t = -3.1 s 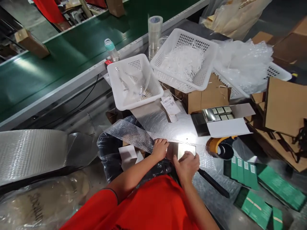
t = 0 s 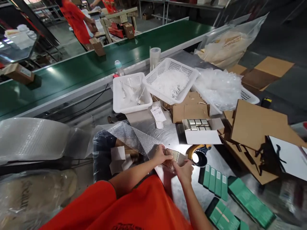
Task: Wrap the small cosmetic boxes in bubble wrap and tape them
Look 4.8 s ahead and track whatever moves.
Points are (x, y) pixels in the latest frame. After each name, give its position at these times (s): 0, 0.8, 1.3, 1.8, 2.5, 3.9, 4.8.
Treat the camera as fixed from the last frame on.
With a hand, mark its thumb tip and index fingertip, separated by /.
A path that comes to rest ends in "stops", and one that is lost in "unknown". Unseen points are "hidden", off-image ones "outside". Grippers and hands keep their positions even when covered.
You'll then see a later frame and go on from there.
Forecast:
shiny gold cosmetic box: (175, 158) (168, 157) (168, 155) (172, 154) (169, 156) (176, 154) (176, 155)
long bubble wrap strip: (139, 139) (119, 124) (115, 124) (121, 125) (125, 127) (127, 125) (138, 141)
left hand: (172, 158)/(166, 149) (162, 151)/(161, 154) (158, 151)/(158, 152) unknown
right hand: (173, 159)/(183, 160) (170, 155)/(177, 157) (160, 151)/(173, 154) (163, 151)/(176, 155) (169, 155)/(179, 154) (166, 153)/(179, 152) (171, 155)/(180, 153)

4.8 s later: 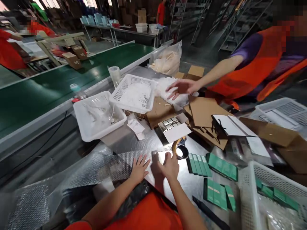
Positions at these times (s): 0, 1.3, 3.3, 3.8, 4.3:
shiny gold cosmetic box: (163, 158) (165, 160) (165, 160) (163, 159) (151, 164)
long bubble wrap strip: (122, 165) (113, 166) (31, 212) stops
black knife: (210, 214) hidden (216, 220) stops
left hand: (146, 172)/(150, 160) (142, 168)/(145, 155) (151, 162)/(148, 158) unknown

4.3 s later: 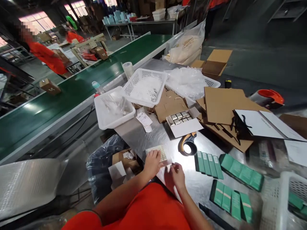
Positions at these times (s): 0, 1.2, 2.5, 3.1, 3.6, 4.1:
shiny gold cosmetic box: (156, 155) (160, 159) (160, 156) (156, 142) (157, 142) hidden
yellow tape dispenser: (188, 145) (182, 173) (171, 207) (160, 162) (162, 180) (159, 151)
left hand: (162, 162)/(162, 151) (157, 168)/(158, 160) (155, 171)/(157, 150) (151, 146)/(150, 132) (151, 152)/(153, 135) unknown

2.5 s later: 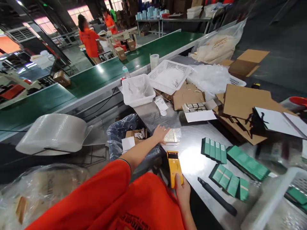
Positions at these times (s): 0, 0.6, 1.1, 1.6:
shiny gold cosmetic box: (170, 135) (169, 125) (170, 126) hidden
yellow tape dispenser: (175, 169) (172, 135) (171, 147) (173, 126)
left hand: (165, 145)/(169, 129) (165, 125)/(166, 115) (163, 131)/(168, 118) unknown
right hand: (176, 172)/(174, 177) (174, 136)/(172, 144) (173, 144)/(171, 153) (174, 126)/(174, 136)

